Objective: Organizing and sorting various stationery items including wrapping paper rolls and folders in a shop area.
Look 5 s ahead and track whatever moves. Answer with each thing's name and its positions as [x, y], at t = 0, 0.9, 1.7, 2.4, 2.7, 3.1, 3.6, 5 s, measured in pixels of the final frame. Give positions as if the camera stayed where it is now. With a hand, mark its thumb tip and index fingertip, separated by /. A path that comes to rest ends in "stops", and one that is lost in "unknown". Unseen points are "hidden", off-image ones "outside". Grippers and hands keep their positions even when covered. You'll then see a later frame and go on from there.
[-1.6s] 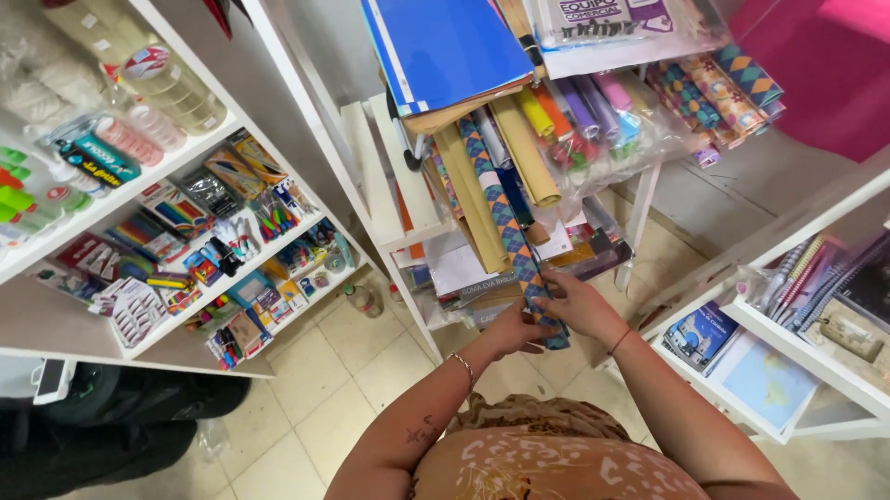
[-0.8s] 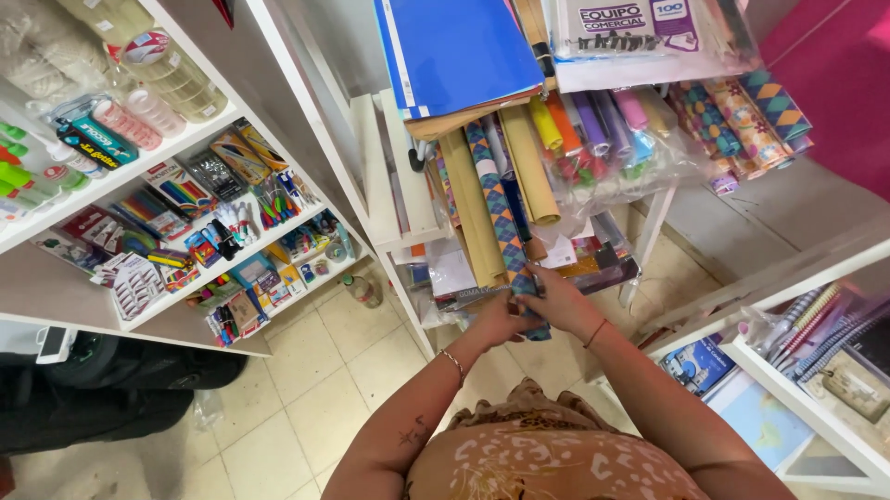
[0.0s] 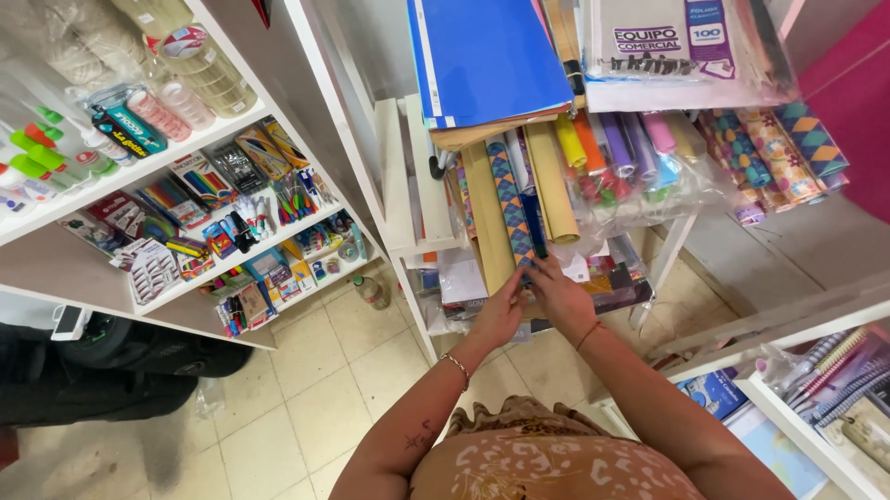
left hand: [526, 298]/[523, 265] [520, 309]/[508, 277] [665, 455]/[678, 425] outside outside outside unknown
right hand: [532, 283]/[524, 266] [520, 305]/[517, 277] [667, 449]/[682, 423] outside outside outside unknown

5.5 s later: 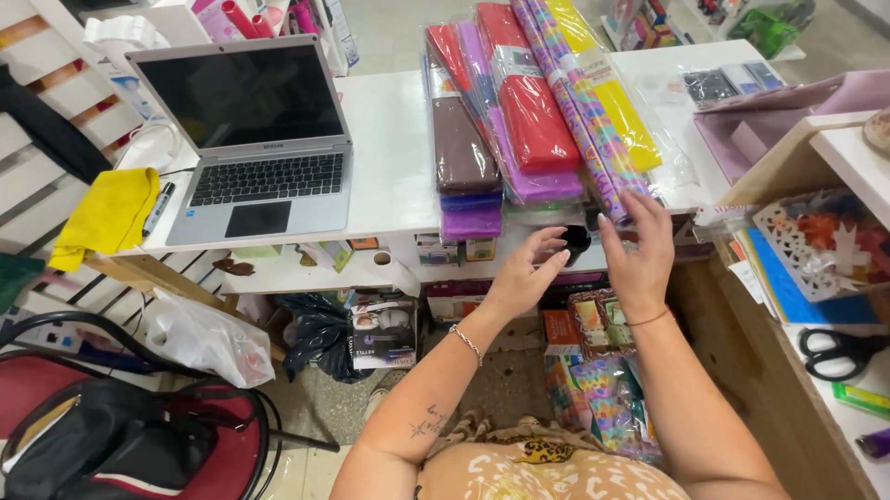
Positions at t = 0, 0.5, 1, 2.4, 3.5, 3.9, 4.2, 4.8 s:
purple rainbow-and-hearts wrapping paper roll: [565, 97] [574, 101] [577, 118] [172, 338] hidden hidden hidden hidden
left hand: [568, 254]/[563, 230] [580, 212]/[562, 199] [593, 234]/[579, 213] [346, 482]/[304, 455] outside outside outside unknown
right hand: [606, 215]/[629, 188] [605, 250]/[601, 237] [626, 290]/[609, 276] [296, 472]/[293, 427] outside outside outside unknown

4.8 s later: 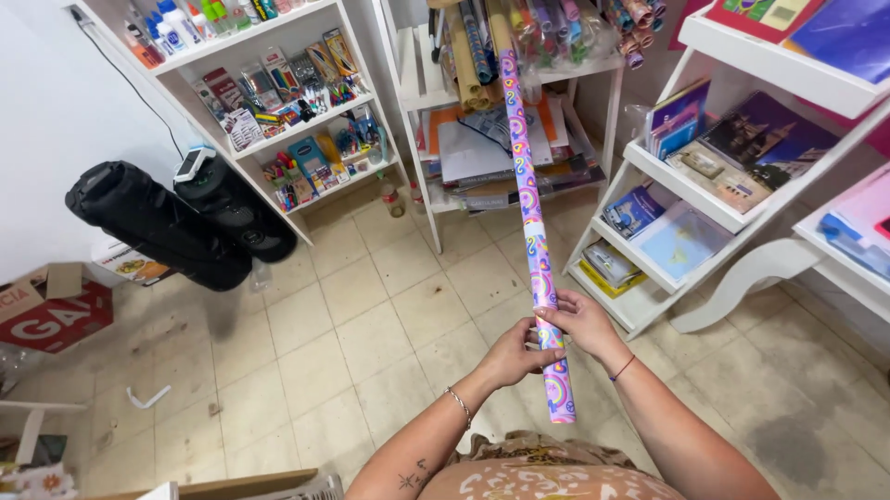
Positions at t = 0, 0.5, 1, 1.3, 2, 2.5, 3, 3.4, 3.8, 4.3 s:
blue diamond-pattern wrapping paper roll: [474, 35] [474, 35] [474, 35] [474, 35] [474, 35] [474, 35] [476, 25] [473, 22] [471, 16] [465, 18]
purple rainbow-and-hearts wrapping paper roll: [528, 197] [502, 142] [496, 98] [491, 73] [482, 36] [490, 26] [488, 39] [484, 34] [483, 39] [485, 45]
left hand: [564, 355]/[546, 324] [540, 231]/[526, 223] [526, 162]/[516, 164] [506, 130]/[500, 134] [497, 83]/[492, 87] [505, 56]/[500, 65] [489, 82]/[489, 68] [487, 89]/[492, 64] [486, 96]/[488, 66] [481, 91]/[478, 71]
right hand: [533, 311]/[545, 291] [514, 207]/[523, 199] [502, 145]/[513, 144] [489, 110]/[503, 114] [473, 97]/[482, 71] [505, 91]/[499, 77] [498, 90]/[496, 78] [494, 81]/[491, 71] [492, 93]/[489, 79] [492, 94]/[488, 78]

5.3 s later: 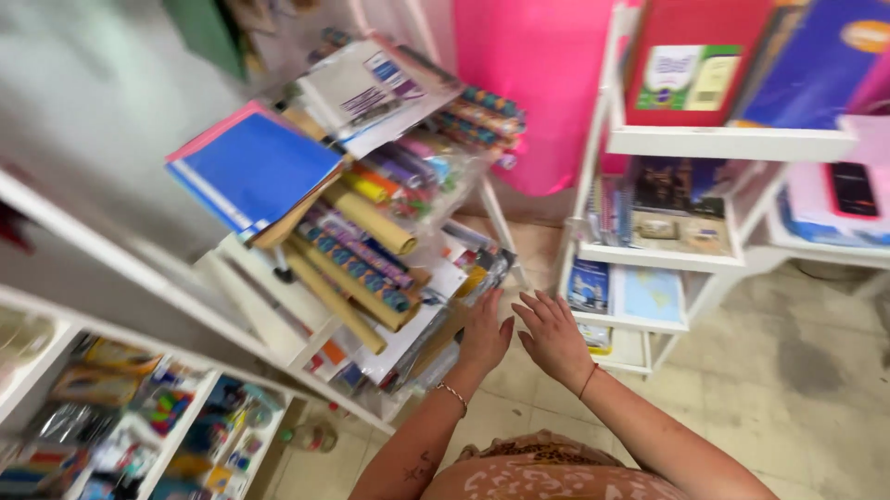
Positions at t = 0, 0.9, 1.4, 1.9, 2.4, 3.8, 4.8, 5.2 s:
left hand: [512, 318]/[502, 289] outside outside outside unknown
right hand: [521, 335]/[514, 307] outside outside outside unknown

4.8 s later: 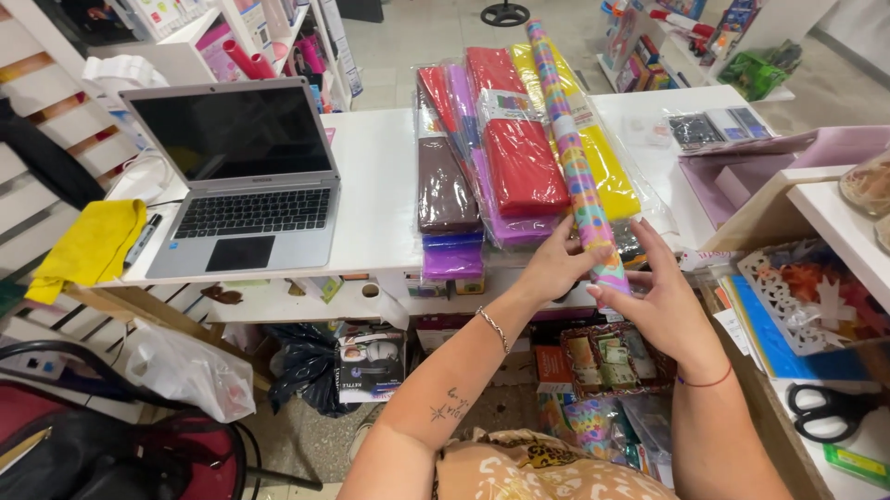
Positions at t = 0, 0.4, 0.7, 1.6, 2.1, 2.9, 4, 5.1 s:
multicolor floral wrapping paper roll: [566, 136] [543, 141] [442, 145] outside hidden hidden hidden hidden
left hand: [619, 248]/[581, 213] [561, 298]/[524, 241] [482, 348]/[444, 279] outside outside unknown
right hand: [592, 289]/[631, 226] [553, 246]/[566, 216] [460, 278]/[465, 239] outside outside unknown

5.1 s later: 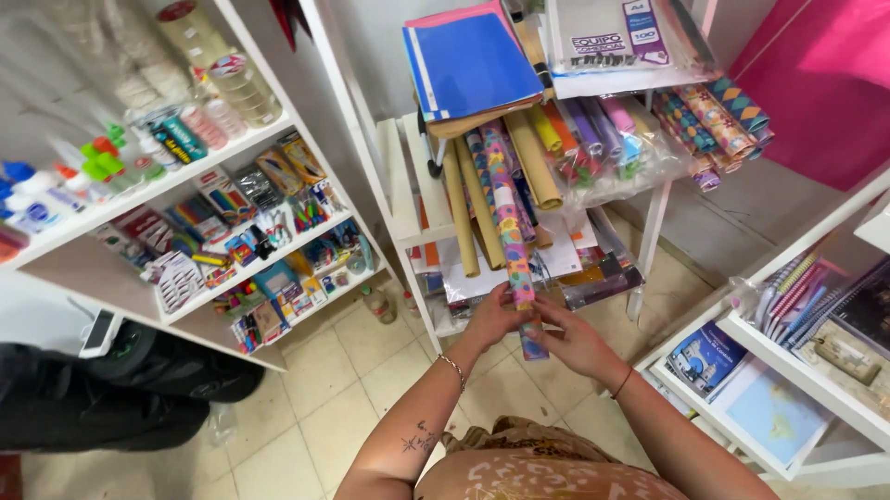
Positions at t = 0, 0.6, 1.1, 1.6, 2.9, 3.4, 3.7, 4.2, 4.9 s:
multicolor floral wrapping paper roll: [505, 201] [516, 125] [509, 123] [501, 122] [544, 150] hidden hidden hidden hidden
left hand: [537, 316]/[514, 283] [546, 227]/[521, 209] [528, 199]/[508, 189] [520, 209]/[515, 192] [810, 478]/[835, 460] outside outside outside unknown
right hand: [527, 330]/[530, 298] [543, 269]/[538, 224] [529, 238]/[526, 214] [523, 238]/[522, 218] outside/[848, 484] outside outside unknown

